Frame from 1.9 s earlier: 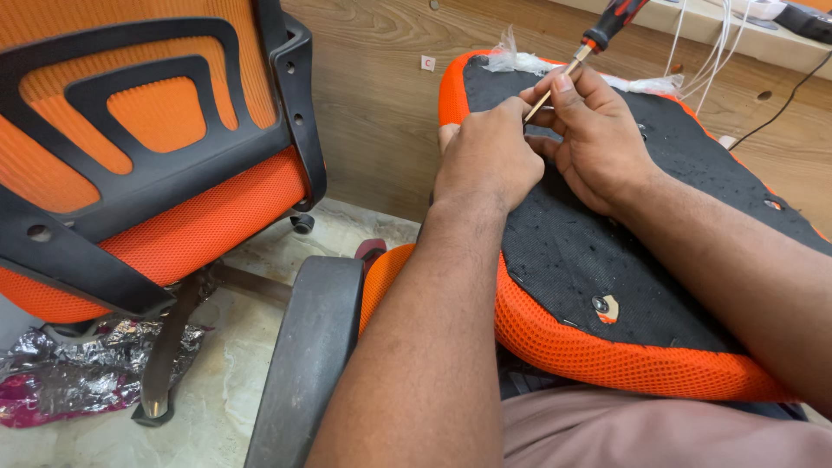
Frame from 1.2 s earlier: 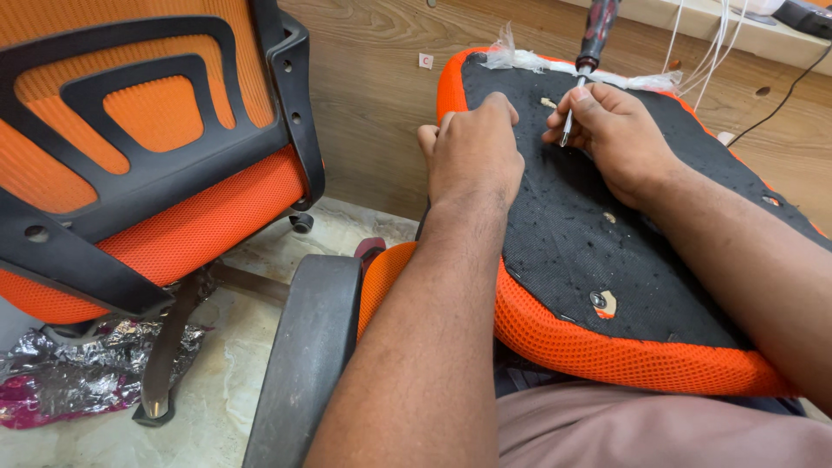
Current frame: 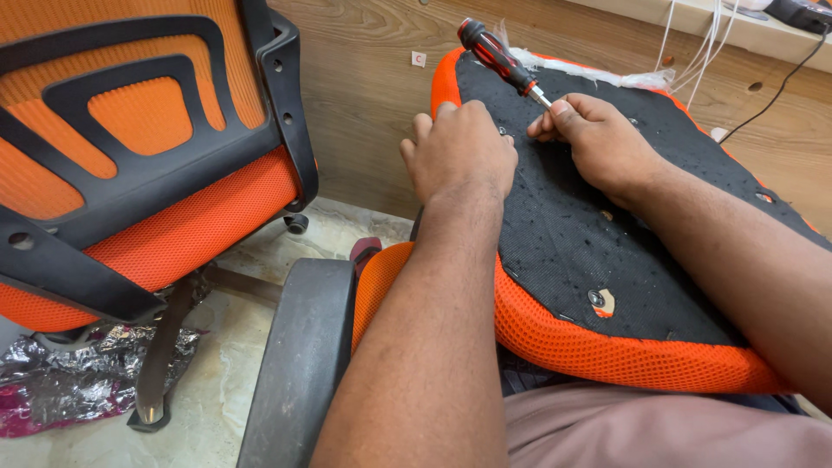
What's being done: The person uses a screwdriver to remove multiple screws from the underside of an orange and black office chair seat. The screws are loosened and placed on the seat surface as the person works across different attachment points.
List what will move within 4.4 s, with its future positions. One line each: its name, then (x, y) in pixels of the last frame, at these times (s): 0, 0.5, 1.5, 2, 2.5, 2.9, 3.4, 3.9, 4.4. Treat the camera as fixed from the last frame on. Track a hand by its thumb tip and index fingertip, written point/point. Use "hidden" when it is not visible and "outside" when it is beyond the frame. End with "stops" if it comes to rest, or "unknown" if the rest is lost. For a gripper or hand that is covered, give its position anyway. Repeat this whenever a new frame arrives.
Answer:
left hand: (509, 143)/(481, 132) (515, 141)/(480, 126) (508, 146)/(498, 134) (510, 141)/(502, 131) (509, 143)/(498, 137) (510, 138)/(497, 131) (515, 139)/(492, 132) (515, 142)/(490, 132) (505, 144)/(483, 134)

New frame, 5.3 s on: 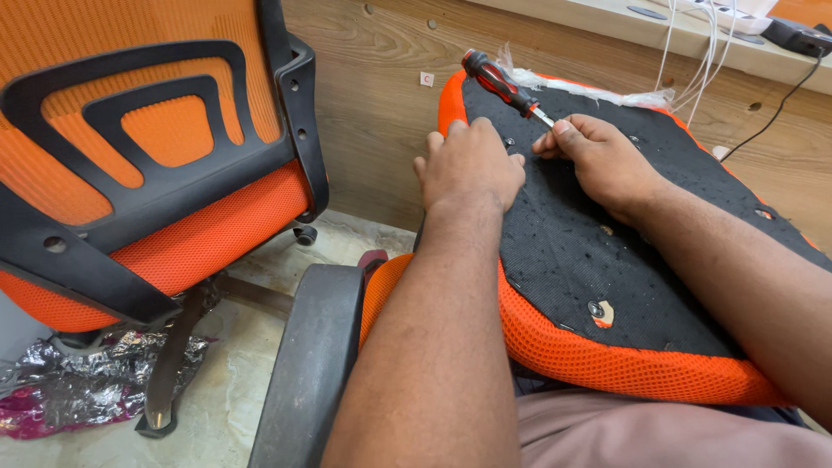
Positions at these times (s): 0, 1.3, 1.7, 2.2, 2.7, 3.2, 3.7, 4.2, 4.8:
red and black screwdriver: (526, 107) (526, 106) (530, 107) (527, 108) (527, 106) (527, 106) (528, 107) (550, 86) (638, 101)
left hand: (519, 162)/(487, 144) (514, 159)/(506, 155) (520, 162)/(494, 142) (522, 159)/(501, 146) (503, 151)/(505, 148) (517, 155)/(514, 150) (529, 138)/(509, 140) (564, 118)/(539, 104) (660, 202)/(610, 155)
right hand: (558, 122)/(541, 146) (559, 122)/(542, 147) (559, 123)/(543, 147) (558, 123)/(541, 148) (558, 122)/(542, 146) (558, 122)/(544, 149) (558, 125)/(546, 148) (578, 109)/(562, 129) (669, 120)/(651, 139)

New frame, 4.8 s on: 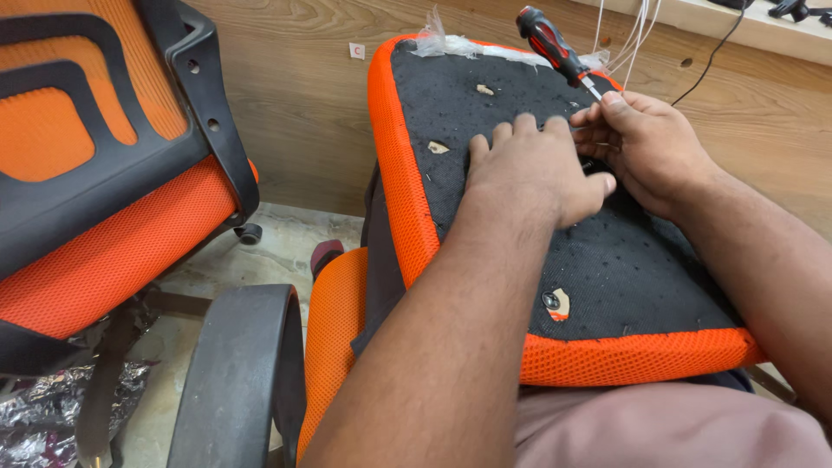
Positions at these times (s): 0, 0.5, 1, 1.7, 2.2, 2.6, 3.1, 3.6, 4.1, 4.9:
red and black screwdriver: (577, 74) (632, 66) (606, 72) (641, 75) (632, 68) (604, 58) (575, 56) (571, 66) (543, 78) (543, 80)
orange and black chair seat: (553, 218) (572, 194) (571, 192) (573, 176) (578, 181) (581, 170) (575, 172) (571, 180) stops
left hand: (605, 187)/(551, 136) (646, 275)/(587, 185) (607, 226)/(581, 179) (578, 172)/(566, 144) (553, 182)/(550, 166) (541, 138)/(526, 136) (533, 166)/(511, 146) (515, 188)/(495, 196) (499, 202)/(484, 191) (494, 203)/(467, 194)
right hand: (610, 94)/(593, 116) (661, 88)/(631, 105) (643, 99)/(614, 115) (622, 107)/(607, 114) (610, 102)/(596, 108) (577, 102)/(563, 107) (551, 101)/(534, 105) (551, 112)/(527, 120) (527, 131)/(503, 135) (530, 116)/(502, 130)

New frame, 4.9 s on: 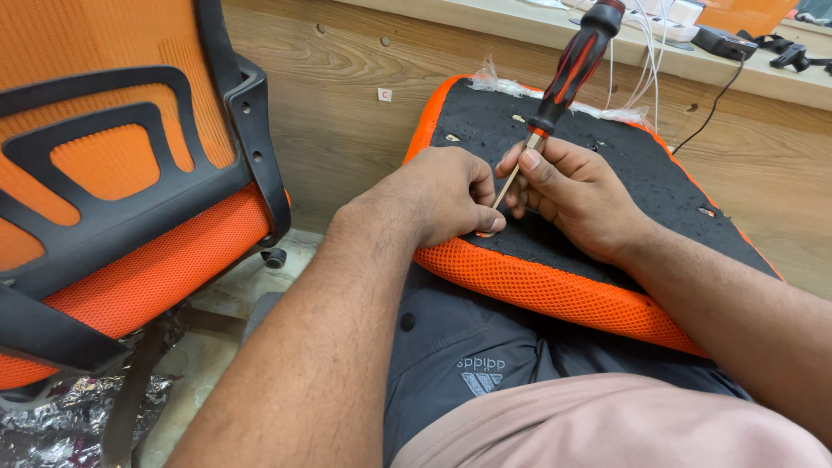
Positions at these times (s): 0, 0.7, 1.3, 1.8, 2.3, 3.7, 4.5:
red and black screwdriver: (541, 126) (528, 122) (534, 119) (543, 116) (546, 120) (530, 119) (527, 113)
black screw: (549, 291) (549, 291) (488, 223) stops
left hand: (499, 231)/(475, 222) (501, 204)/(509, 193) (512, 210)/(515, 188) (517, 210)/(501, 195) (514, 197)/(520, 180) (518, 192)/(524, 182) (519, 184)/(508, 177)
right hand: (531, 155)/(506, 167) (518, 165)/(494, 144) (531, 156)/(503, 151) (555, 134)/(526, 104) (560, 121)/(526, 116) (563, 115)/(510, 105) (550, 116)/(496, 118)

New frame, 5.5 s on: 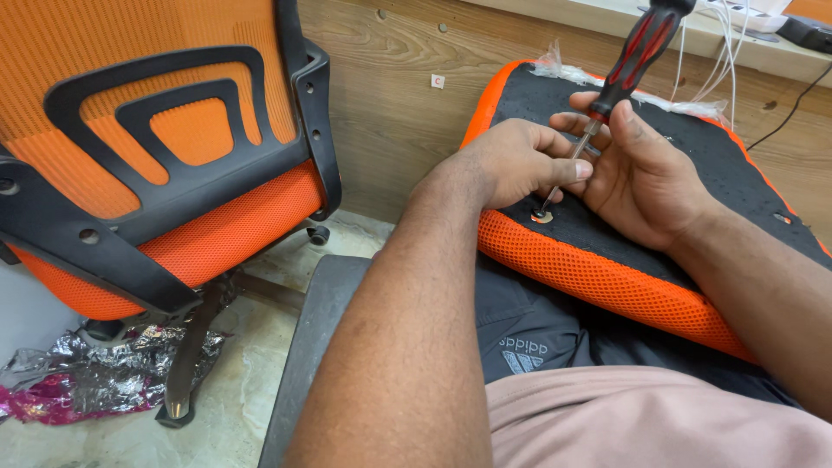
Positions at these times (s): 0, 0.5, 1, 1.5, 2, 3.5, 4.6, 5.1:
red and black screwdriver: (602, 109) (607, 108) (606, 104) (605, 105) (608, 105) (609, 102) (598, 94) (566, 60)
left hand: (587, 172)/(581, 170) (588, 176)/(575, 170) (584, 176)/(570, 168) (597, 171)/(583, 163) (593, 166)/(577, 158) (598, 171)/(576, 161) (591, 168)/(567, 157) (554, 100)/(556, 115)
right hand: (632, 103)/(579, 102) (635, 102)/(582, 100) (635, 96)/(580, 97) (636, 91)/(579, 85) (643, 91)/(578, 91) (645, 92)/(583, 94) (622, 109)/(568, 103) (561, 220)/(559, 205)

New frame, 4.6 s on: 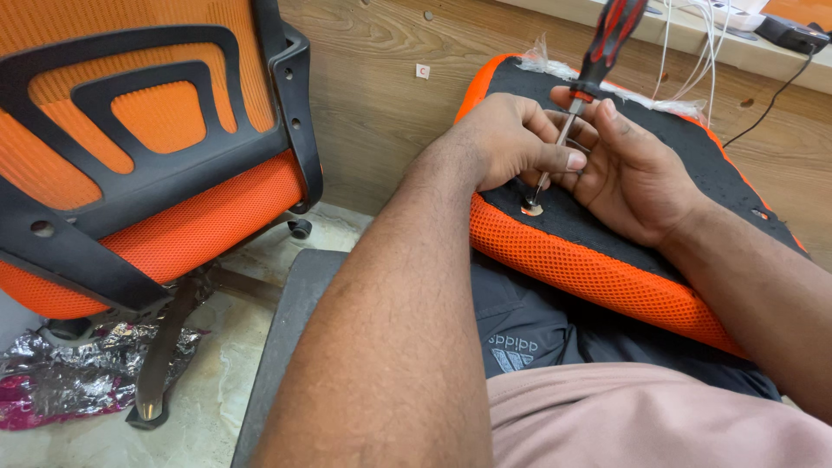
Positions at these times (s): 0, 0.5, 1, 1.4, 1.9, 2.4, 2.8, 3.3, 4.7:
red and black screwdriver: (585, 88) (553, 53) (548, 76) (551, 81) (551, 87) (552, 90) stops
left hand: (577, 163)/(553, 153) (540, 94)/(542, 110) (528, 91)/(525, 106) (528, 93)/(523, 102) (526, 97)/(521, 109) stops
right hand: (609, 104)/(554, 97) (547, 215)/(545, 200) (540, 206)/(530, 190) (544, 209)/(531, 197) (543, 203)/(525, 189) (549, 213)/(522, 203) (542, 211)/(527, 195) stops

